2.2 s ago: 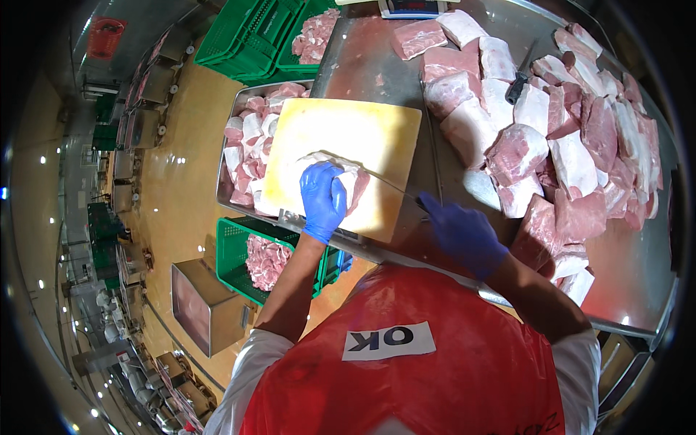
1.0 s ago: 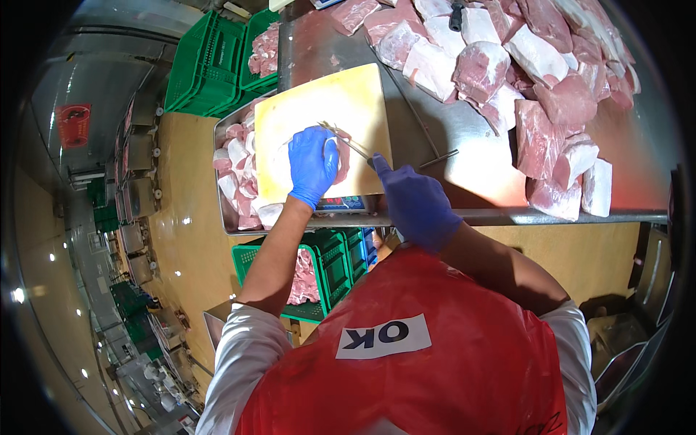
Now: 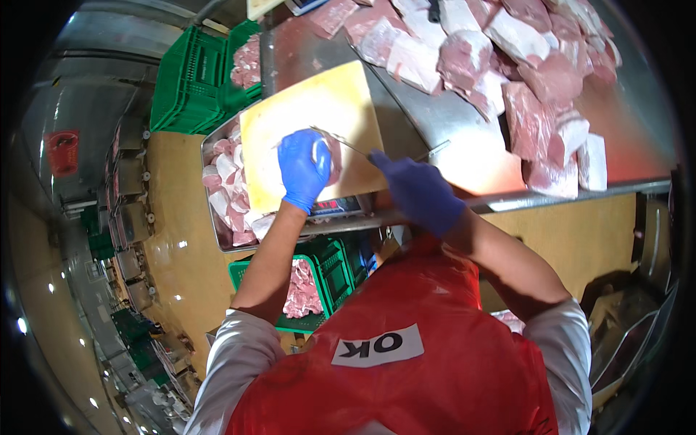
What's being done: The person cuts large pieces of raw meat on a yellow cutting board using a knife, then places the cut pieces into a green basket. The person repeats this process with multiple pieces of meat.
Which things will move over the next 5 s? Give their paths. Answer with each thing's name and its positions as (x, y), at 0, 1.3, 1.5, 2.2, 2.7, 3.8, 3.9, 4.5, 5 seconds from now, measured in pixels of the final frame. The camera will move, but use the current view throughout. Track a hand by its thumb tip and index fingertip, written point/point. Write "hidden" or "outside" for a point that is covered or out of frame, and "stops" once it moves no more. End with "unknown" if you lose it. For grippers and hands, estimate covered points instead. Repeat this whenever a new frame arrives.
black-handled butcher knife: (357, 150) (378, 166) (377, 153) (416, 120) (432, 125) (398, 143) (376, 157) (319, 190) (393, 142)
fat-capped pork block: (323, 158) (313, 150) (295, 145) (286, 168) (286, 168) (286, 168) (286, 168) (286, 168) (304, 144)
thin pork trimming: hidden hidden (319, 144) (351, 147) hidden hidden hidden hidden hidden
left hand: (318, 143)/(314, 138) (322, 167)/(302, 128) (316, 157)/(283, 135) (357, 146)/(342, 128) (315, 221)/(311, 210) (270, 238)/(267, 234) (270, 218)/(268, 214) (292, 188)/(271, 179) (339, 155)/(303, 148)
right hand: (386, 180)/(375, 155) (402, 204)/(400, 172) (404, 189)/(399, 159) (447, 145)/(436, 118) (468, 154)/(454, 132) (439, 177)/(428, 153) (422, 187)/(408, 163) (364, 215)/(344, 185) (413, 180)/(417, 153)

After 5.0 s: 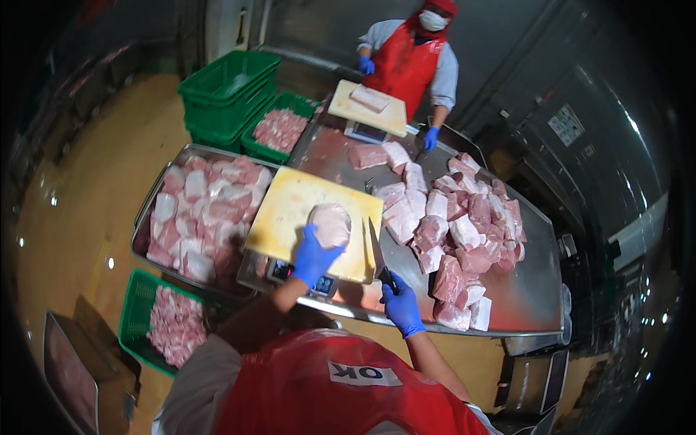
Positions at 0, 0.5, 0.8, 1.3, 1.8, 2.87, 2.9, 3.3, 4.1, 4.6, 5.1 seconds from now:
black-handled butcher knife: (380, 259) (409, 246) (398, 262) (375, 240) (358, 224) (359, 223) (360, 223) (362, 240) (420, 260) (405, 274) (408, 268)
fat-capped pork block: (329, 226) (348, 235) (332, 227) (340, 234) (339, 234) (334, 238) (334, 238) (332, 238) (324, 234) stops
small pork scrap: hidden hidden hidden hidden hidden (331, 198) (331, 198) (331, 198) (347, 200) (357, 202) hidden
left hand: (341, 249)/(317, 228) (339, 252)/(356, 218) (336, 243)/(315, 218) (337, 227)/(336, 219) (333, 230)/(333, 221) (328, 232)/(329, 222) (327, 233)/(329, 223) (325, 232)/(328, 223) (324, 203)/(306, 183) (346, 201)/(346, 202) (256, 214)/(257, 212)
right hand: (383, 286)/(388, 272) (408, 276)/(412, 266) (404, 292)/(406, 276) (384, 269)/(382, 248) (364, 264)/(360, 238) (360, 262)/(357, 241) (364, 267)/(360, 245) (365, 274)/(360, 253) (424, 288)/(426, 269) (407, 295)/(411, 279) (348, 274)/(343, 267)

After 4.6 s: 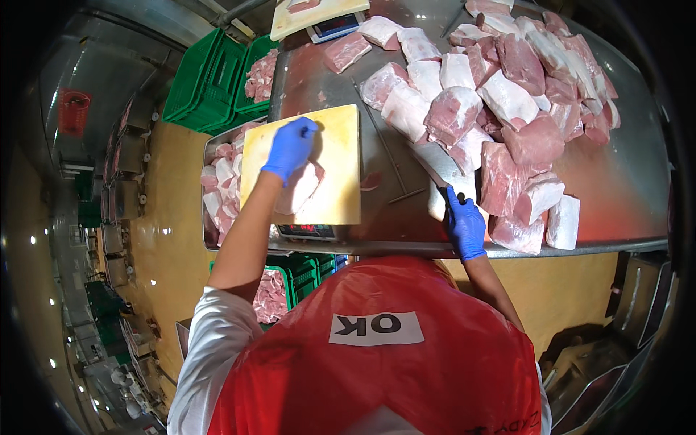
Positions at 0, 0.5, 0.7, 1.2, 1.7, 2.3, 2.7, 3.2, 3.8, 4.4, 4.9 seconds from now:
fat-capped pork block: (298, 187) (298, 187) (298, 187) (298, 187) (298, 187) (298, 187) (293, 178) (281, 185) stops
left hand: (311, 132)/(314, 130) (221, 204)/(225, 200) (232, 285)/(233, 282) (252, 317)/(254, 315) (237, 315)/(236, 313) (289, 213)/(258, 190) (320, 195)/(294, 157) (282, 230)/(245, 211) (307, 352)/(304, 359) (330, 340)/(322, 344) (256, 261)/(253, 259)
right hand: (450, 209)/(450, 187) (373, 198)/(366, 191) (386, 197)/(383, 192) (436, 101)/(436, 102) (240, 269)/(228, 266) (358, 223)/(356, 211) (393, 201)/(392, 189) (313, 151)/(297, 149) (303, 100)/(298, 98) (260, 217)/(246, 211) (431, 200)/(428, 191)

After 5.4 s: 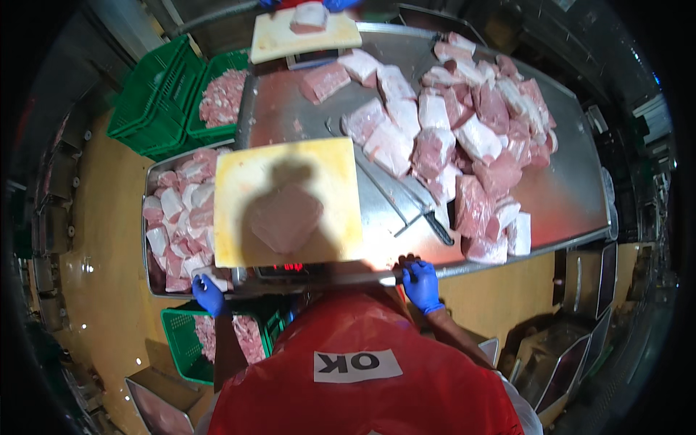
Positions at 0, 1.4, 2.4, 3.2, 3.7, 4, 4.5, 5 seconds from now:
left hand: (202, 272)/(197, 272) (169, 146)/(213, 110) (319, 78)/(392, 101) (249, 174)/(240, 150) unknown
right hand: (405, 271)/(407, 263) (411, 248)/(414, 257) (418, 101)/(377, 53) (436, 166)/(455, 122) unknown

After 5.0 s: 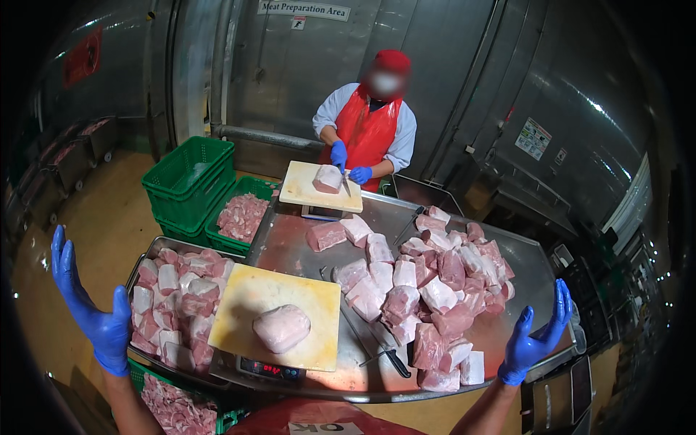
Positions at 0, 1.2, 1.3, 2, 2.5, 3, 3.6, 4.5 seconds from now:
left hand: (112, 281)/(69, 238) (229, 329)/(217, 316) (233, 326)/(221, 313) (244, 312)/(234, 296) (165, 259)/(119, 223) unknown
right hand: (530, 307)/(557, 285) (390, 368)/(394, 359) (390, 367)/(394, 358) (382, 354)/(385, 350) (478, 280)/(508, 251) (551, 305)/(590, 285) (393, 345)/(405, 327) (392, 355)/(395, 352)

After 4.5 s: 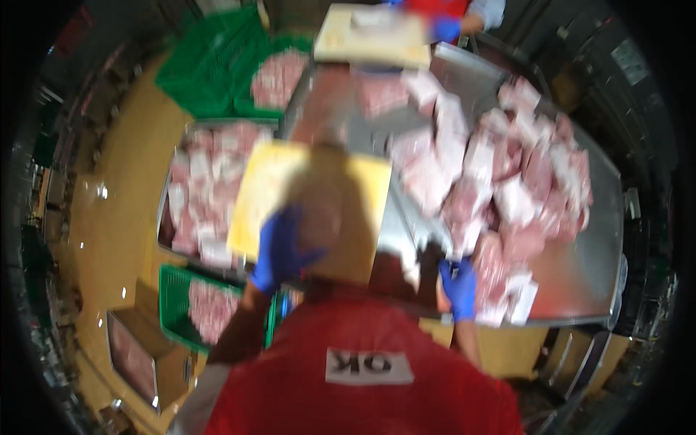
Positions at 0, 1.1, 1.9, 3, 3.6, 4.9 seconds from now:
black-handled butcher knife: (444, 246) (439, 254) (431, 253) (379, 190) (370, 195) (426, 233)
fat-capped pork block: (320, 221) (308, 214) (316, 219) (306, 224) stops
left hand: (320, 252)/(302, 214) (303, 242)/(291, 193) (309, 212)/(286, 179) (402, 215)/(398, 214) (378, 191)/(374, 206) (204, 283)/(195, 291)
right hand: (442, 267)/(447, 262) (458, 275)/(465, 272) (435, 280)/(446, 278) (394, 236)/(409, 225) (393, 241)/(407, 228) (432, 255)/(431, 253)

